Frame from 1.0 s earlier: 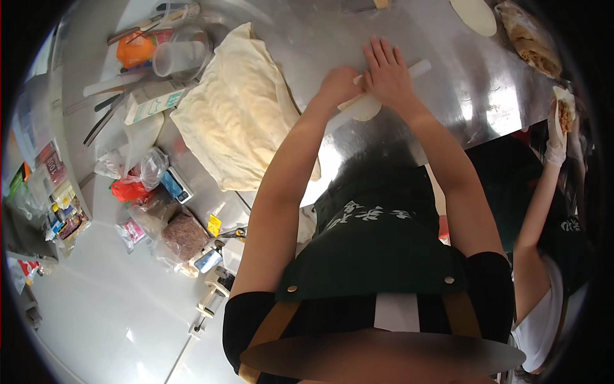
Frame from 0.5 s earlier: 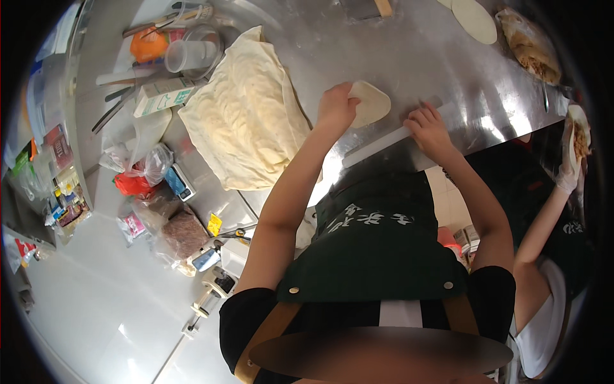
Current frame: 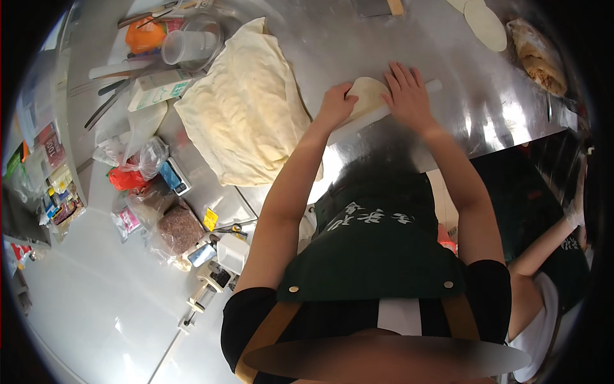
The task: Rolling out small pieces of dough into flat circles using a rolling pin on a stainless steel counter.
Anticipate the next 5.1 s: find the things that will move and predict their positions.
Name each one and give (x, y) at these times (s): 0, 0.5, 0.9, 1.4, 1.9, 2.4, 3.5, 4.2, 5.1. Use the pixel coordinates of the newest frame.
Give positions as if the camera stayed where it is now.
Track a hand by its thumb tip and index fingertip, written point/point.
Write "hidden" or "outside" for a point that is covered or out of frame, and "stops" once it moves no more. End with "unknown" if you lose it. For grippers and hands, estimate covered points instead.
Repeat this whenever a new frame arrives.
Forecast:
flat dough round: (365, 99) (371, 102) (373, 104) (368, 102) (371, 101) (376, 105) (372, 99) stops
white rolling pin: (382, 111) (383, 102) (392, 125) (383, 114) (377, 92) (396, 137) (382, 129) (376, 117) (384, 127)
left hand: (356, 98)/(356, 90) (369, 92)/(366, 83) (368, 97)/(368, 91) (353, 97)/(356, 89) (359, 90)/(366, 80) (364, 95)/(367, 87) (363, 94)/(365, 85) (358, 97)/(361, 83) (349, 102)/(349, 92)
right hand: (385, 92)/(389, 71) (381, 80)/(386, 54) (403, 122)/(404, 100) (398, 114)/(396, 101) (376, 67)/(378, 46) (414, 136)/(412, 126) (404, 121)/(404, 102) (384, 97)/(390, 81) (411, 125)/(408, 113)

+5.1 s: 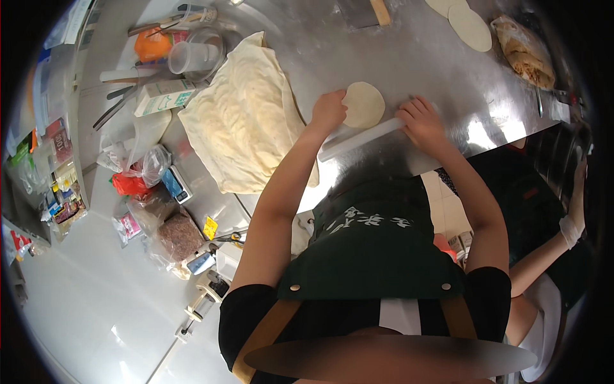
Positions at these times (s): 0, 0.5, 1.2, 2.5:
white rolling pin: (378, 132) (369, 116) (380, 139) (386, 145)
left hand: (344, 109)/(344, 100) (351, 95)/(352, 88) (349, 104)/(351, 95) (350, 104)/(351, 98)
right hand: (403, 129)/(401, 117) (380, 96)/(383, 76) (409, 137)/(407, 124) (410, 143)/(406, 131)

